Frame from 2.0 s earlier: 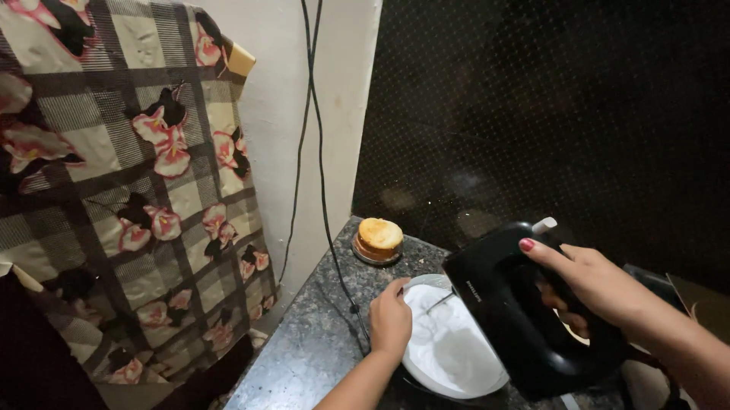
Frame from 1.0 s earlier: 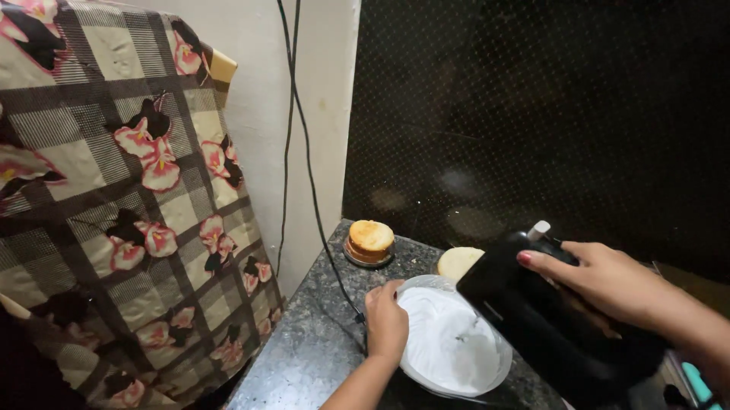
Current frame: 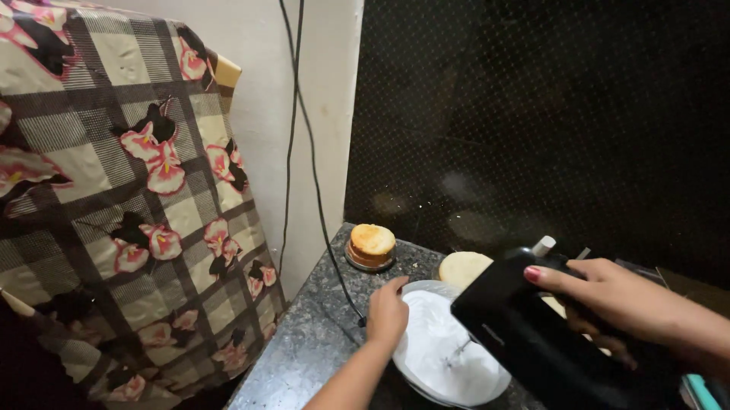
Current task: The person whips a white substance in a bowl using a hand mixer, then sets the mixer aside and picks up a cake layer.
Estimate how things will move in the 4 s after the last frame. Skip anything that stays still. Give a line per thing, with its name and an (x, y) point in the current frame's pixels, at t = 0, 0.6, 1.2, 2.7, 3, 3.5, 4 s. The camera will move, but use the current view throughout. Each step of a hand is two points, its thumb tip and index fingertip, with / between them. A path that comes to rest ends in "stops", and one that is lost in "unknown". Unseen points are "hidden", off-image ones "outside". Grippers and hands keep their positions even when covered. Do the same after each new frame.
black electric hand mixer: (553, 336) (521, 323) (549, 337) (542, 352) (545, 338) (512, 324) (537, 344)
left hand: (395, 295)/(404, 279) (389, 297)/(392, 296) (382, 286)/(385, 279) (381, 307)/(383, 285) (379, 309)/(380, 280) (381, 304)/(379, 281) (383, 302)/(381, 284)
right hand: (535, 267)/(575, 311) (505, 264)/(526, 299) (546, 286)/(576, 325) (525, 288)/(571, 342) (532, 273)/(572, 330) (495, 255)/(517, 299) (514, 281)/(552, 327)

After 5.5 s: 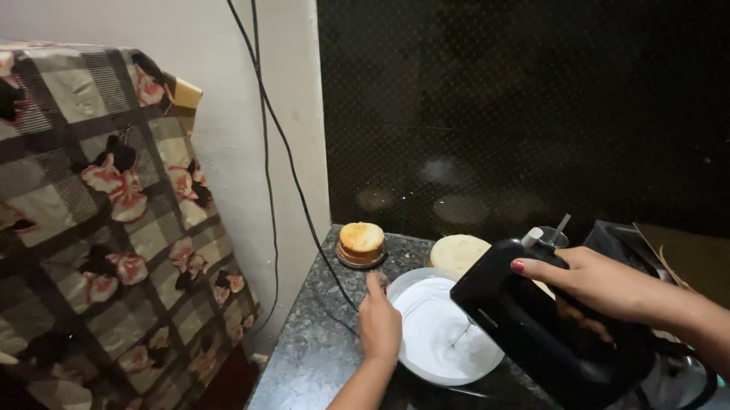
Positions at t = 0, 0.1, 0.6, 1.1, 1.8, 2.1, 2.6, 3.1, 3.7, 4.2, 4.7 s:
black electric hand mixer: (544, 325) (545, 323) (516, 308) (521, 312) (548, 331) (557, 316) (524, 306) (566, 305) (550, 313) (525, 297) (527, 298)
bowl of white whipped cream: (445, 327) (446, 328) (444, 330) (445, 329) (448, 330) (454, 328) (459, 330) (470, 328) (467, 327) stops
left hand: (380, 294)/(381, 279) (381, 295)/(382, 279) (383, 294)/(381, 278) (381, 295)/(381, 279) (390, 280)/(375, 279) (393, 296)/(391, 300) (404, 281)/(406, 280) (424, 273)/(413, 270) (425, 270)/(411, 270) (423, 267)/(419, 277) (424, 266)/(421, 276)
right hand: (518, 262)/(558, 306) (522, 263)/(543, 297) (484, 247)/(522, 286) (487, 252)/(519, 286) (529, 272)/(565, 309) (536, 253)/(570, 288) (513, 237)/(535, 278) (557, 259)/(586, 287) (544, 269)/(577, 303) (507, 245)/(543, 285) (510, 246)/(546, 287)

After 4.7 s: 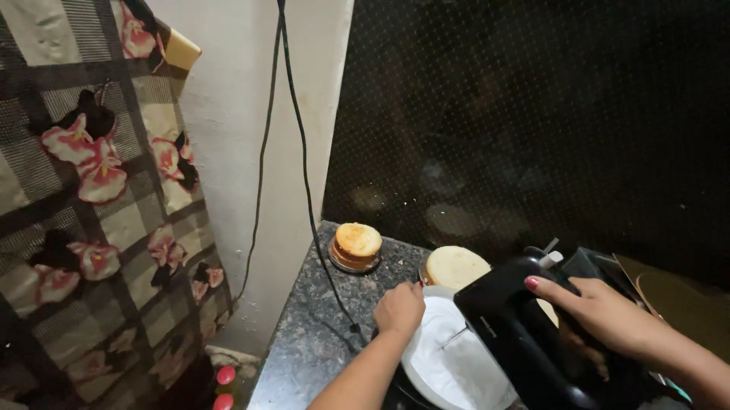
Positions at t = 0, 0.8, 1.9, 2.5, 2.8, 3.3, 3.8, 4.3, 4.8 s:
black electric hand mixer: (544, 339) (565, 357) (571, 366) (574, 363) (559, 350) (571, 372) (558, 346) (589, 357) (605, 377)
bowl of white whipped cream: (456, 348) (461, 352) (462, 354) (466, 356) (465, 357) (463, 359) (464, 363) stops
right hand: (532, 280)/(565, 329) (554, 296)/(586, 350) (560, 302)/(593, 354) (564, 297)/(587, 343) (544, 282)/(565, 328) (547, 313)/(584, 360) (556, 281)/(579, 323) (560, 294)/(601, 331) (572, 302)/(616, 353)

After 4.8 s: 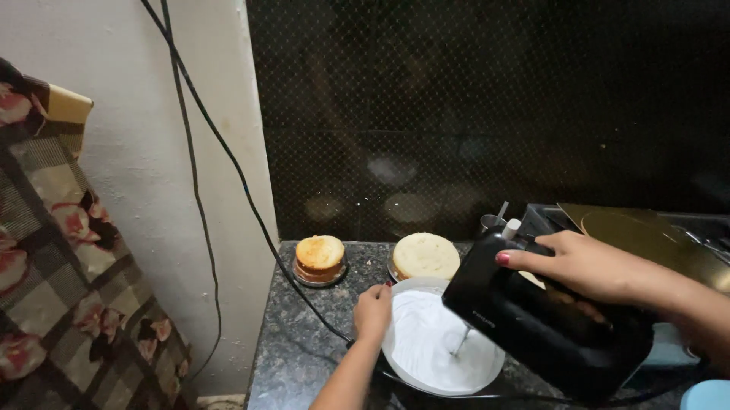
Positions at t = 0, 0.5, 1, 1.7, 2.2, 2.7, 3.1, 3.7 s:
black electric hand mixer: (541, 315) (528, 319) (513, 320) (513, 319) (501, 309) (509, 312) (523, 320) (510, 312)
right hand: (500, 258)/(546, 291) (496, 263)/(527, 296) (479, 257)/(490, 239) (482, 257)/(493, 241) (472, 250)/(481, 235) (480, 254)/(489, 236) (490, 255)/(496, 243) (479, 251)/(488, 235)

